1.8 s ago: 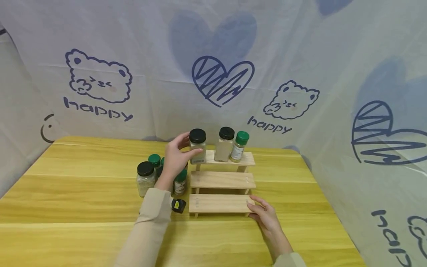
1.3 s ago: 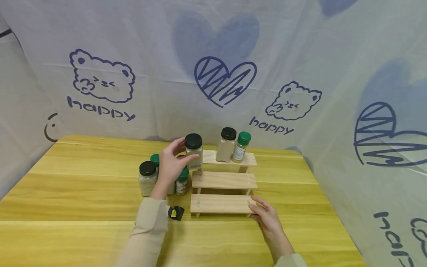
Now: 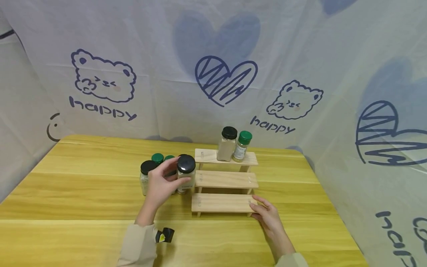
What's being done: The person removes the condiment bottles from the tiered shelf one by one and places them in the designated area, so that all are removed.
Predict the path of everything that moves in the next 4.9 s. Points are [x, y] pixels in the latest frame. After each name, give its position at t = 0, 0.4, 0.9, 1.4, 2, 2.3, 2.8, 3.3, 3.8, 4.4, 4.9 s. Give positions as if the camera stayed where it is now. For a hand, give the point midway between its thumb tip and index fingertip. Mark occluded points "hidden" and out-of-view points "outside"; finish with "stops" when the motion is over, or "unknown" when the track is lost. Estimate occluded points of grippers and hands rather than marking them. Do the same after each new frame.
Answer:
square spice jar with black lid: [186, 173] [185, 181] [182, 189] [183, 194] stops
left hand: [186, 167] [186, 174] [182, 182] [184, 188] [184, 189] [185, 189] [185, 187] [184, 185] [185, 179] [194, 173] [203, 168]

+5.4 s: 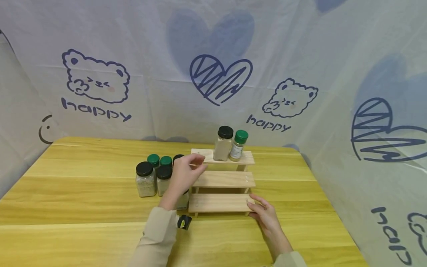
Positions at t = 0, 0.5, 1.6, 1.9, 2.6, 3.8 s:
square black-lidded jar of beige powder: [223, 143] [223, 143] [223, 144] [223, 143] [220, 145] [219, 157]
left hand: [206, 160] [213, 146] [220, 136] [221, 136] [218, 138] [217, 151]

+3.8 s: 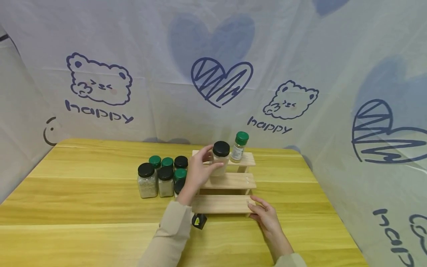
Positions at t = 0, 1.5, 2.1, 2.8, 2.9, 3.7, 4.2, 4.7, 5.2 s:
square black-lidded jar of beige powder: [220, 159] [220, 194] [215, 203] [202, 209] [199, 209] [180, 210] [170, 206] [164, 202] [165, 198]
left hand: [218, 153] [218, 188] [214, 198] [200, 204] [198, 204] [180, 204] [171, 201] [165, 197] [166, 193]

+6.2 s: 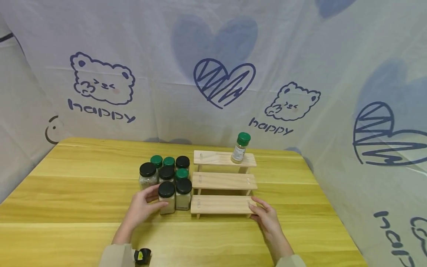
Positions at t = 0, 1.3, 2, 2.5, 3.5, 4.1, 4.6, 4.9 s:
left hand: [167, 190] [163, 192] [173, 187] [192, 182] [213, 176] [220, 168] [224, 158] [227, 154]

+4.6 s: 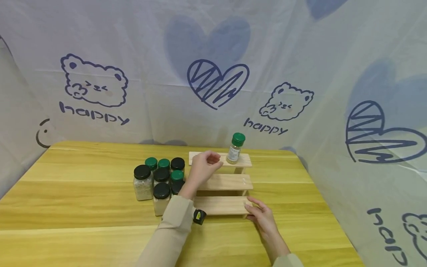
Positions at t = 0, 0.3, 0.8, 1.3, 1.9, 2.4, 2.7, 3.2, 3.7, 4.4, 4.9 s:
round spice bottle with green cap: [235, 148] [235, 148] [235, 148] [235, 148] [234, 149] [232, 150] [229, 152] [225, 154] [220, 161] [215, 167] [212, 177]
left hand: [220, 159] [222, 155] [228, 148] [234, 145] [235, 149] [233, 150] [231, 152] [227, 154] [222, 160] [217, 166] [214, 176]

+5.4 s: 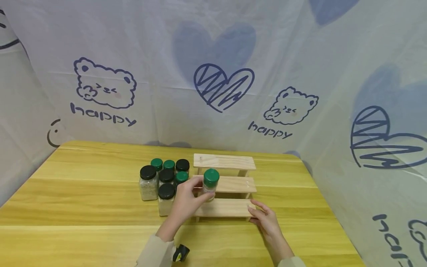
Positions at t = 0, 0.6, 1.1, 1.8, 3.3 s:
round spice bottle with green cap: [209, 185] [198, 194] [184, 198] [154, 202] [150, 200]
left hand: [212, 185] [201, 194] [188, 198] [160, 200] [154, 197]

